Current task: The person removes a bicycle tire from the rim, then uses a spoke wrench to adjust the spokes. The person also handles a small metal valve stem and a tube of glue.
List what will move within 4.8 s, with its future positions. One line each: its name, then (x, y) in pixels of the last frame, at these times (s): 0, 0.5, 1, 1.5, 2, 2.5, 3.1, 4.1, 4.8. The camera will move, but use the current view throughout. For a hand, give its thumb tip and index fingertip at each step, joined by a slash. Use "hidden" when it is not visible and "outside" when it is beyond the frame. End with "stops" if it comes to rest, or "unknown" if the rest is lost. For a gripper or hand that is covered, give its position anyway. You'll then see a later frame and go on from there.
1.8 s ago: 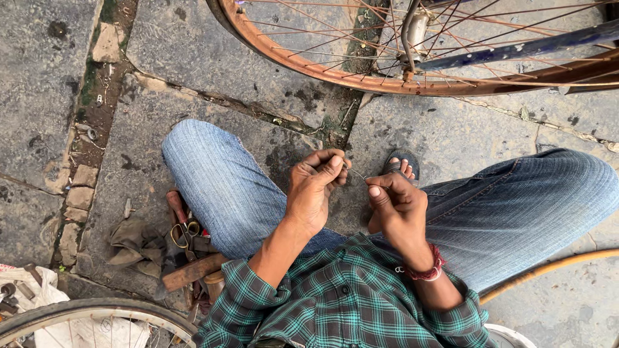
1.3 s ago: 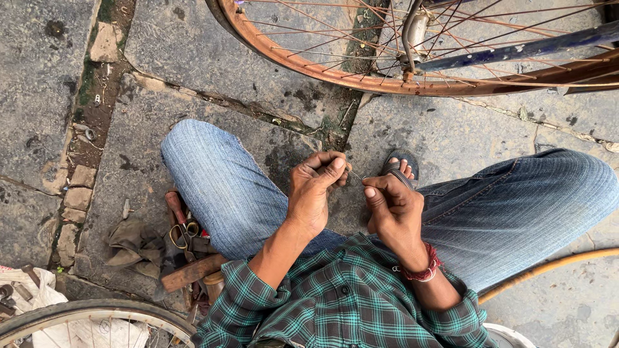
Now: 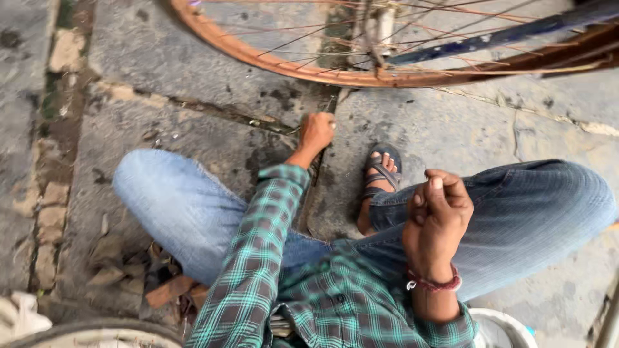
small metal valve stem: (333, 125) (345, 126) hidden hidden hidden (378, 138) (385, 151) (374, 161) (374, 165)
thin thread: hidden hidden hidden hidden hidden (408, 168) (399, 165) (382, 167) (380, 169)
left hand: (335, 121)/(335, 118) (342, 123)/(339, 127) (336, 120)/(335, 130) (339, 122)/(340, 121) (356, 123)/(350, 123) (373, 145)/(386, 136) (380, 158)/(399, 145) (369, 161)/(383, 159) (371, 168)/(381, 155)
right hand: (437, 177)/(432, 174) (431, 189)/(426, 186) (421, 189)/(415, 185) (410, 189)/(403, 185) (416, 187)/(410, 182) (420, 173)/(419, 165) (412, 170)/(410, 162) (389, 182)/(389, 170) (387, 184)/(385, 172)

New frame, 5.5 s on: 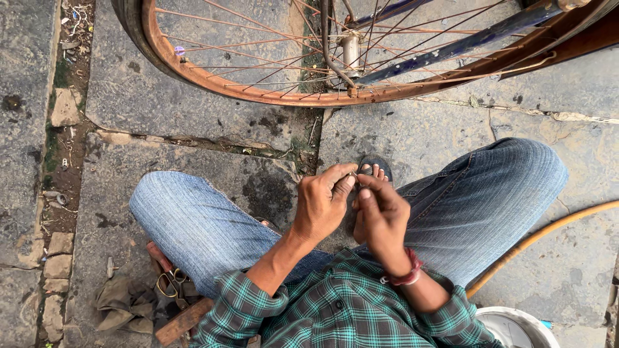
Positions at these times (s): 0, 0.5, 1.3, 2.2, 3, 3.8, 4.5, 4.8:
small metal valve stem: (352, 176) (350, 182) (342, 186) hidden hidden (301, 145) (348, 186) (365, 204)
thin thread: (357, 180) (354, 184) (350, 190) hidden hidden (374, 180) hidden hidden
left hand: (351, 178)/(353, 166) (346, 186)/(354, 178) (337, 188)/(341, 177) (332, 191)/(335, 184) (310, 199)/(321, 190) (308, 156)/(313, 148) (355, 199)/(361, 180) (373, 211)/(381, 199)
right hand: (362, 192)/(359, 180) (362, 200)/(354, 186) (358, 195)/(353, 183) (355, 199)/(346, 190) (345, 199)/(338, 194) (384, 189)/(381, 177) (367, 183)/(360, 180) (364, 189)/(359, 185)

